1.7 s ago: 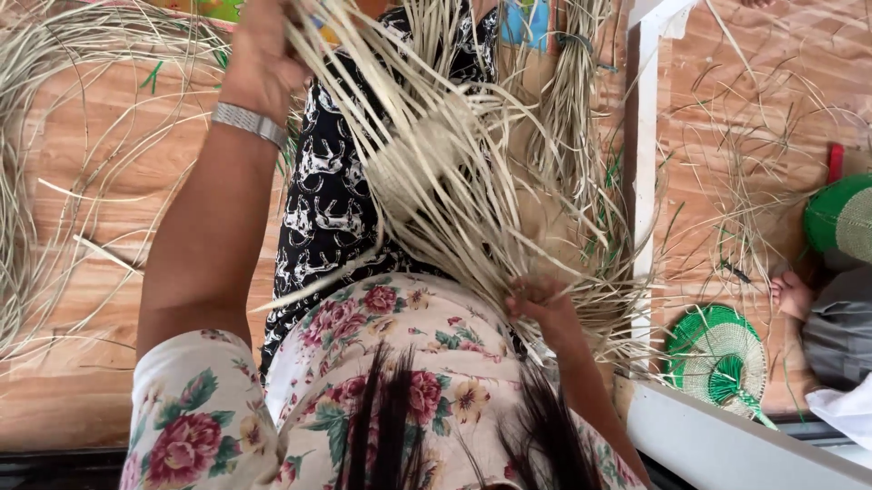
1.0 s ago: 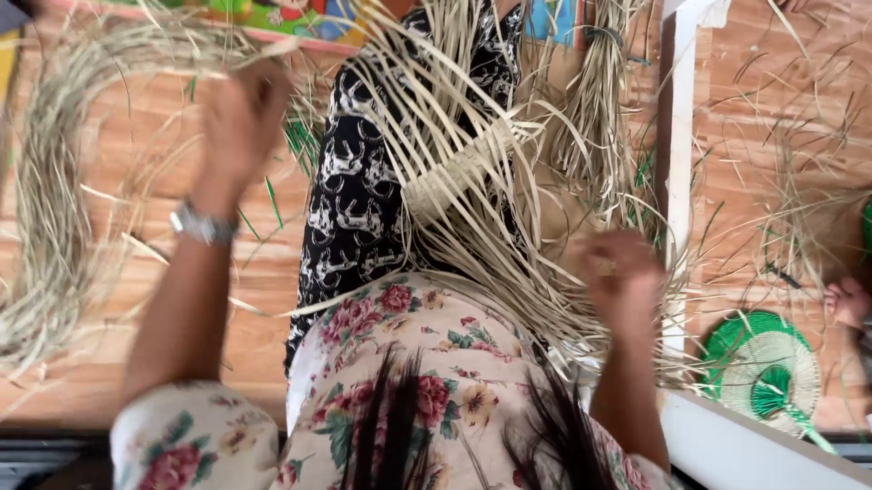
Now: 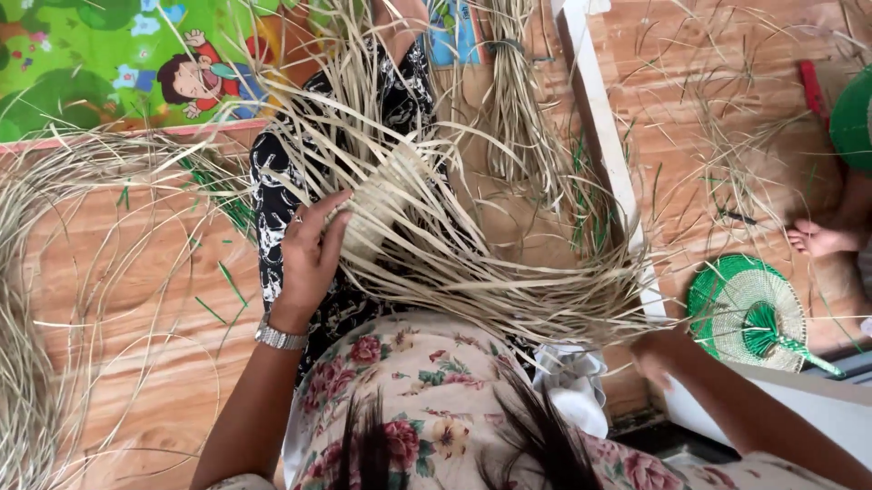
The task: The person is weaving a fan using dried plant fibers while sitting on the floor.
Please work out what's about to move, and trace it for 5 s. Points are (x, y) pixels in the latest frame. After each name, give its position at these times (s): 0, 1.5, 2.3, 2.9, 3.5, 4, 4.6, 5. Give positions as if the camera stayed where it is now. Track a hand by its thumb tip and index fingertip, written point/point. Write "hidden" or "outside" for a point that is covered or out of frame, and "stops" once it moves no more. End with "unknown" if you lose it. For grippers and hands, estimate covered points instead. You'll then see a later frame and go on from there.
partly woven straw fan with long loose strands: (381, 204) (367, 209) (392, 220) (385, 213) (397, 229) (383, 224) stops
left hand: (347, 215)/(349, 188) (398, 147)/(396, 165) (437, 184)/(416, 186) (422, 167)/(409, 170) (433, 189)/(425, 185) (419, 189)/(416, 180) (422, 165)/(438, 146) (453, 173)/(404, 192)
right hand: (694, 360)/(649, 382) (432, 152)/(433, 158) (433, 279)/(428, 274) (589, 382)/(597, 392) (464, 211)/(464, 197) (434, 228)/(428, 216) (430, 256)/(423, 219) (439, 263)/(434, 231)

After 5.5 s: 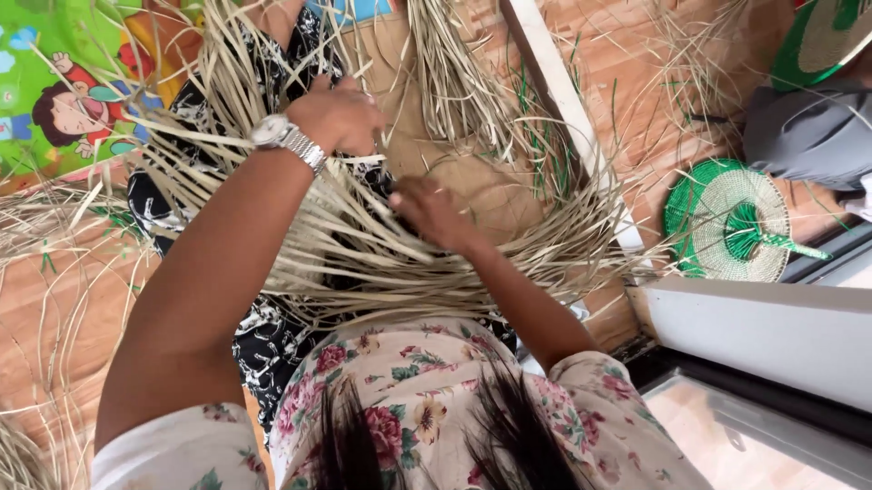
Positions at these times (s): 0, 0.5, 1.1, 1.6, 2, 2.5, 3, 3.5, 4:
partly woven straw fan with long loose strands: (316, 220) (328, 220) (342, 163) (333, 163) (330, 193) (327, 189) (337, 190) (339, 194) (333, 186)
single long dried fiber strip: hidden hidden hidden hidden hidden hidden hidden (506, 100) (536, 135)
left hand: (349, 150)/(381, 133) (389, 152)/(369, 138) outside outside (396, 185)/(342, 171) (461, 256)/(439, 218) (427, 252)/(423, 218) (432, 252)/(425, 224) (449, 254)/(432, 217)
right hand: (395, 200)/(390, 190) (465, 248)/(466, 261) (495, 261)/(510, 273) (512, 219)/(500, 240) (493, 229)/(488, 227) (510, 111)/(513, 109) (518, 98)/(518, 95) (523, 139)/(522, 143) (561, 169)/(558, 171)

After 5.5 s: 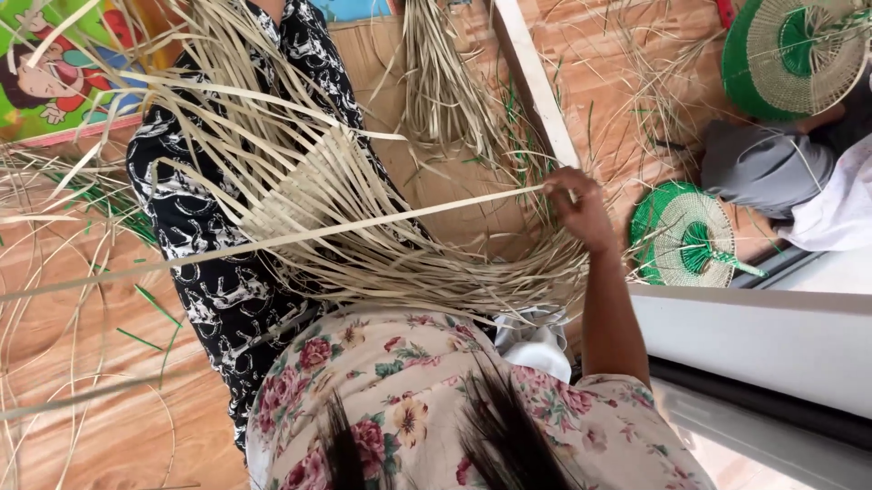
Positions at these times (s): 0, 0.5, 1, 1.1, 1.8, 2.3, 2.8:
single long dried fiber strip: (279, 242) (460, 249) (406, 211) (406, 209) (439, 153) (435, 174) hidden
right hand: (548, 188)/(543, 187) (710, 135)/(692, 136) (402, 203)/(386, 184) (411, 189)/(386, 183) (593, 39)/(586, 40) (650, 56)/(642, 62) (596, 45)/(579, 45)

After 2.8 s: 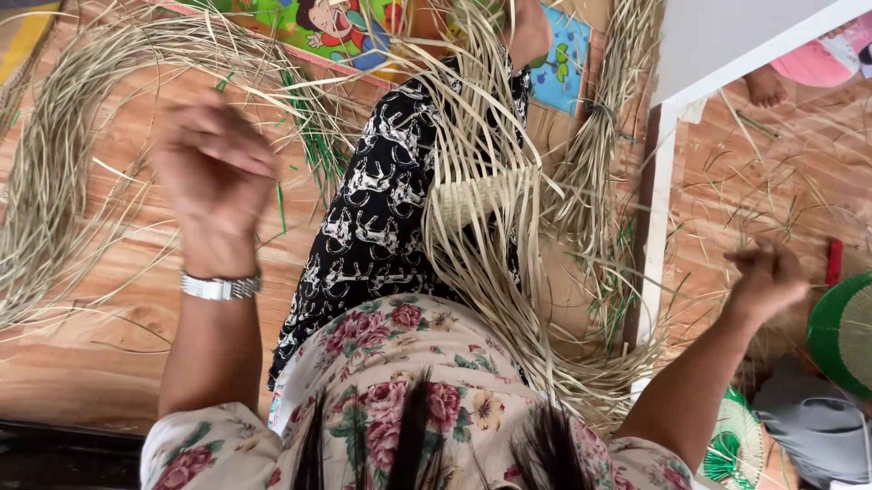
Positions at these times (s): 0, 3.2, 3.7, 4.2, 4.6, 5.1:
partly woven straw fan with long loose strands: (482, 199) (482, 199) (482, 199) (482, 199) (482, 199) (455, 203)
single long dried fiber strip: hidden (565, 86) (531, 102) (533, 96) (536, 89) (464, 144)
right hand: (771, 249)/(756, 240) (688, 238)/(674, 245) (661, 256)/(652, 261) (724, 149)/(764, 128) (525, 132)/(520, 115) (489, 157)/(490, 159)

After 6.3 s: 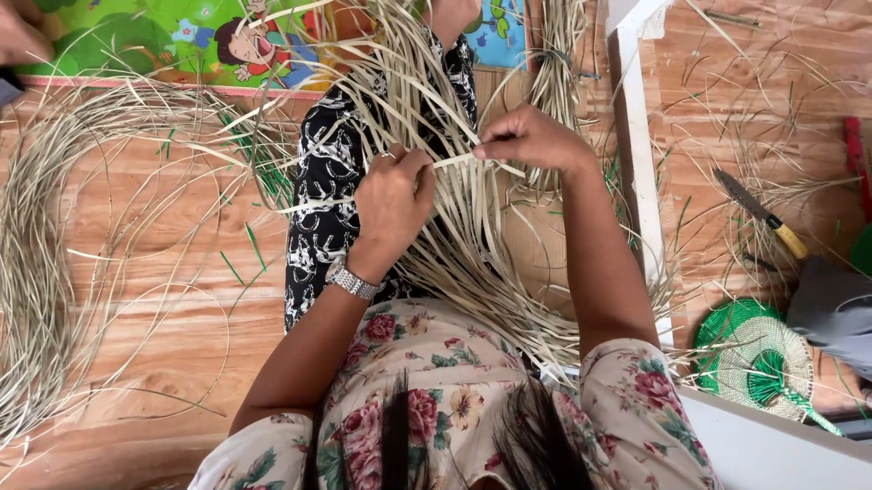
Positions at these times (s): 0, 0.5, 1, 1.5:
partly woven straw fan with long loose strands: (429, 197) (440, 228) (445, 234) (451, 236)
single long dried fiber strip: (402, 174) (403, 204) (399, 216) (411, 214)
left hand: (423, 172)/(425, 175) (441, 200)/(441, 202) (445, 208)/(444, 209) (454, 212)/(449, 223)
right hand: (486, 154)/(482, 159) (492, 205)/(497, 210) (485, 209)/(494, 216) (492, 211)/(497, 218)

